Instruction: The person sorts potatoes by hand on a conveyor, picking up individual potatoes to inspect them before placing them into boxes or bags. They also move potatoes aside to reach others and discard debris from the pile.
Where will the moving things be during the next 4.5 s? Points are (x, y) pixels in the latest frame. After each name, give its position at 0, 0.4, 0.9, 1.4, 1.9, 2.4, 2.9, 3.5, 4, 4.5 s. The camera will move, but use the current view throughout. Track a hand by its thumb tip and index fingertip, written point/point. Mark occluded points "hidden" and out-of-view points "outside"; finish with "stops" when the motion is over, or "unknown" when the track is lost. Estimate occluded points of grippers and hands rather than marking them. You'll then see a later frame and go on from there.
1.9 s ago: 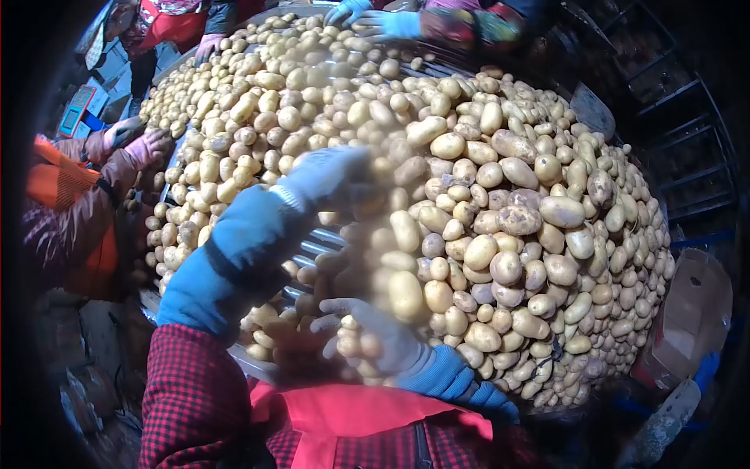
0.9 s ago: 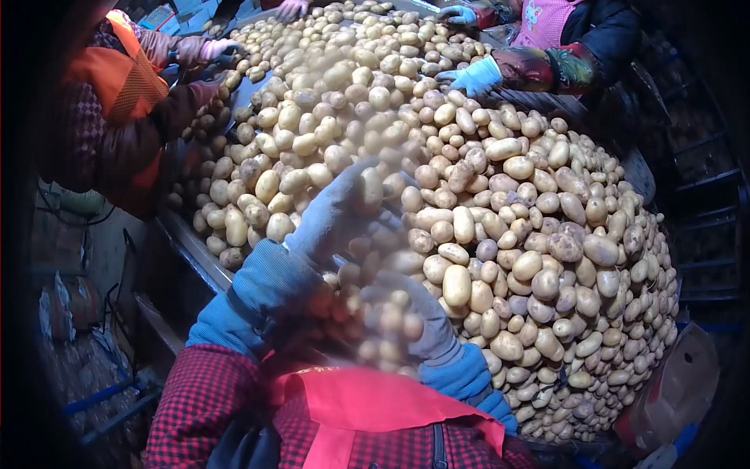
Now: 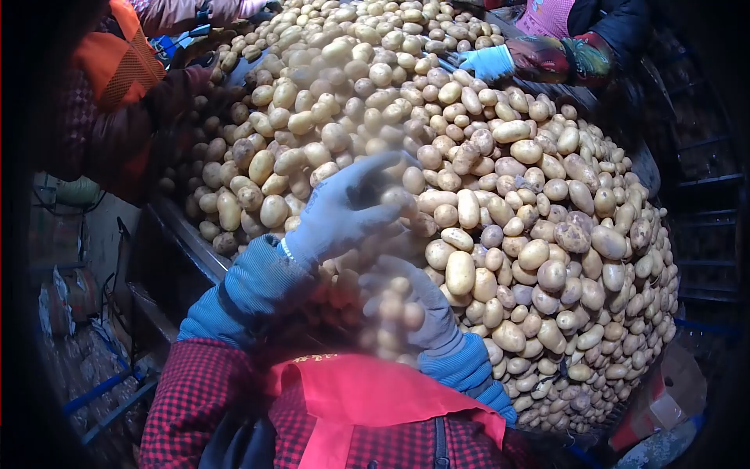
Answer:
handful of small potatoes: (396, 306) (399, 305) (403, 307) (396, 312) (411, 298) (417, 278) (413, 294) (418, 332) (416, 298) (410, 291)
few blemished potatoes: (393, 202) (351, 160) (396, 161) (297, 244) (232, 380) (241, 438) hidden hidden hidden hidden
left hand: (401, 213)/(397, 159) (372, 152)/(380, 127) (430, 136)/(433, 125) (263, 192)/(311, 187) (210, 372)/(217, 349) (221, 434)/(221, 428) (187, 391)/(172, 387) (354, 321)/(387, 303) (352, 277)/(357, 260) (343, 167)/(355, 148)
right hand: (394, 301)/(380, 261) (410, 275)/(374, 262) (409, 293)/(379, 264) (406, 282)/(376, 260) (424, 280)/(402, 250) (451, 266)/(415, 243) (435, 267)/(394, 251) (464, 311)/(426, 284) (451, 268)/(414, 246) (431, 257)/(397, 238)

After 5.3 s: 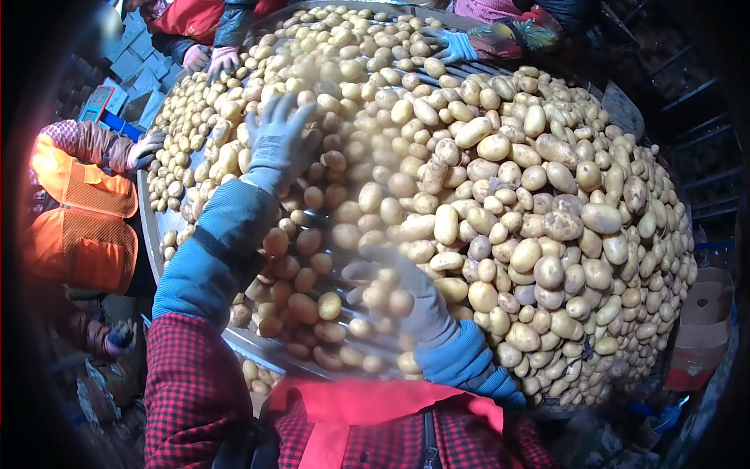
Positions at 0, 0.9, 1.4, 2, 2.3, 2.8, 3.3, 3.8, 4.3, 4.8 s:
left hand: (308, 136)/(314, 105) (361, 171)/(370, 158) (410, 211)/(430, 174) (394, 118)/(394, 96) (361, 96)/(356, 73) (422, 170)/(425, 165) (343, 215)/(352, 200) (449, 164)/(454, 144) (406, 167)/(405, 162) (343, 201)/(339, 195)
right hand: (403, 253)/(360, 250) (403, 261)/(365, 251) (420, 250)/(378, 244) (413, 263)/(371, 248) (412, 259)/(370, 249) (397, 276)/(374, 248) (404, 262)/(372, 248) (413, 258)/(368, 250) (404, 266)/(366, 251) (398, 262)/(369, 248)

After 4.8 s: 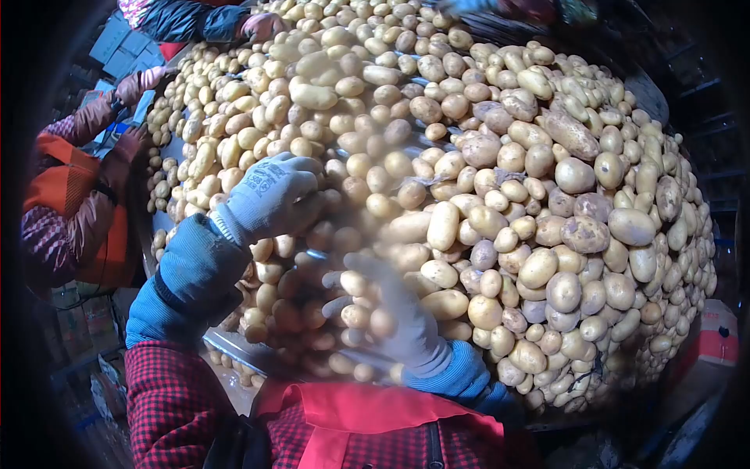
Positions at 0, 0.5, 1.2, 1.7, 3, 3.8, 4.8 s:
left hand: (319, 200)/(315, 194) (360, 228)/(385, 184) (331, 171)/(345, 139) (294, 115)/(304, 94) (340, 141)/(325, 134) (296, 274)/(288, 238) (369, 205)/(386, 159)
right hand: (379, 279)/(349, 257) (382, 274)/(351, 257) (381, 275)/(347, 257) (378, 270)/(344, 265) (382, 277)/(343, 258) (405, 263)/(342, 266) (405, 278)/(349, 263)

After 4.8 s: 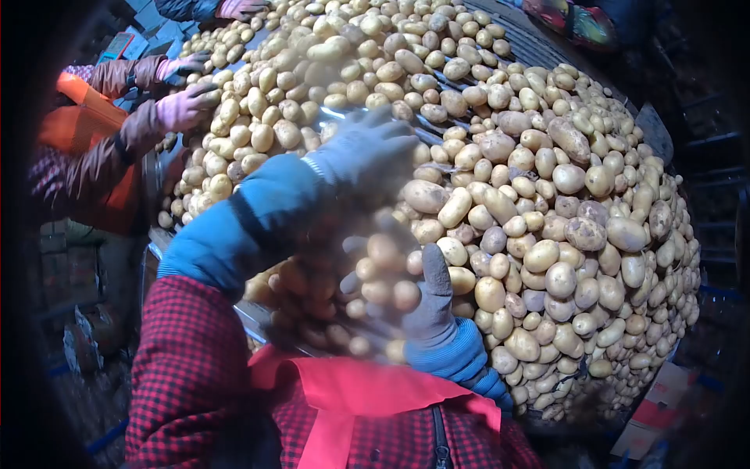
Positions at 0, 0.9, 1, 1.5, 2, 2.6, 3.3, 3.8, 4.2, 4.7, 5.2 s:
handful of small potatoes: (387, 276) (384, 274) (385, 274) (385, 274) (383, 273) (367, 296) (387, 289) stops
left hand: (394, 181)/(417, 142) (371, 211)/(400, 180) (370, 196)/(388, 173) (441, 159)/(441, 145) (343, 154)/(351, 137) (345, 283)/(353, 255) (377, 169)/(400, 132) (378, 165)/(376, 127) (374, 163)/(363, 146) (264, 329)/(256, 329) (292, 336)/(296, 310)
right hand: (434, 239)/(379, 222) (432, 238)/(374, 221) (436, 235)/(375, 223) (417, 251)/(377, 218) (415, 242)/(369, 221) (409, 258)/(367, 240) (423, 263)/(385, 248) (410, 263)/(378, 242) (413, 261)/(379, 244) (424, 254)/(384, 234) (425, 259)/(381, 242)

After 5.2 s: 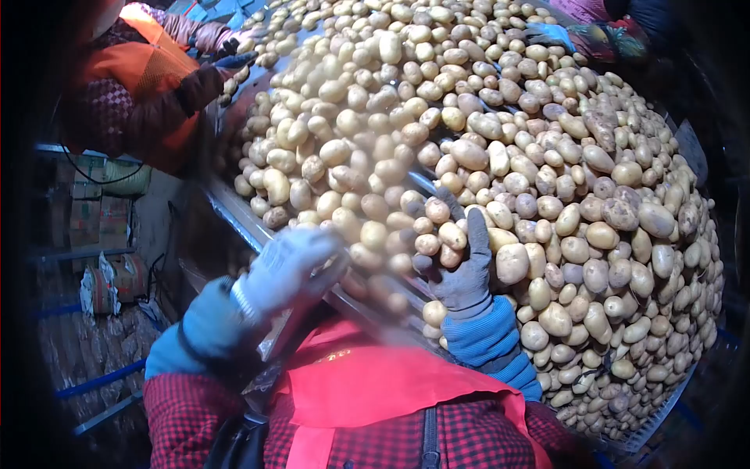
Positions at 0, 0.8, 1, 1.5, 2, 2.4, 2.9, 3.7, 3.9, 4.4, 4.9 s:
left hand: (337, 272)/(347, 246) (380, 75)/(396, 53) (381, 96)/(385, 85) (403, 148)/(398, 139) (436, 253)/(459, 202) (436, 254)/(460, 194) (519, 174)/(534, 138) (497, 133)/(515, 120) (491, 149)/(524, 127) (440, 109)/(452, 86) (445, 129)/(471, 108)
right hand: (477, 213)/(439, 192) (457, 217)/(435, 196) (443, 224)/(435, 201) (448, 223)/(438, 194) (483, 211)/(439, 196) (475, 216)/(438, 206) (484, 212)/(428, 197) (460, 217)/(430, 199) (456, 225)/(426, 199) (434, 238)/(425, 202) (431, 251)/(427, 200)

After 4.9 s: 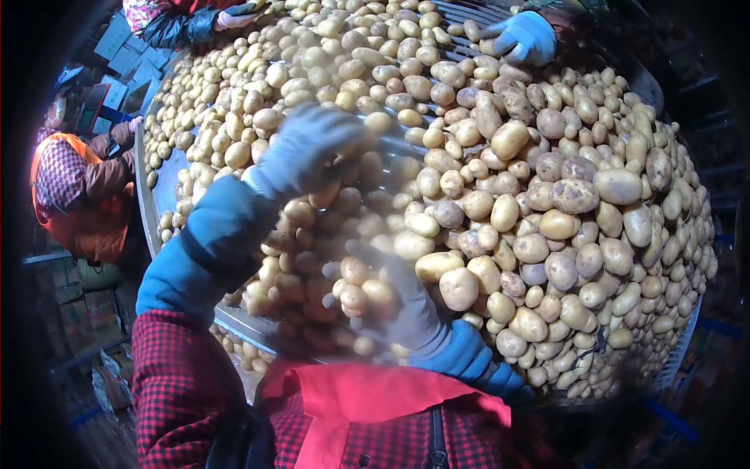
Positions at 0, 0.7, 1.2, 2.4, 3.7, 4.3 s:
left hand: (349, 164)/(369, 131) (327, 211)/(332, 189) (268, 164)/(268, 149) (326, 158)/(338, 148) (389, 204)/(393, 193) (385, 208)/(385, 200)
right hand: (362, 308)/(347, 253) (386, 262)/(345, 252) (372, 282)/(352, 250) (379, 254)/(344, 251) (373, 276)/(347, 251) (364, 317)/(346, 251)

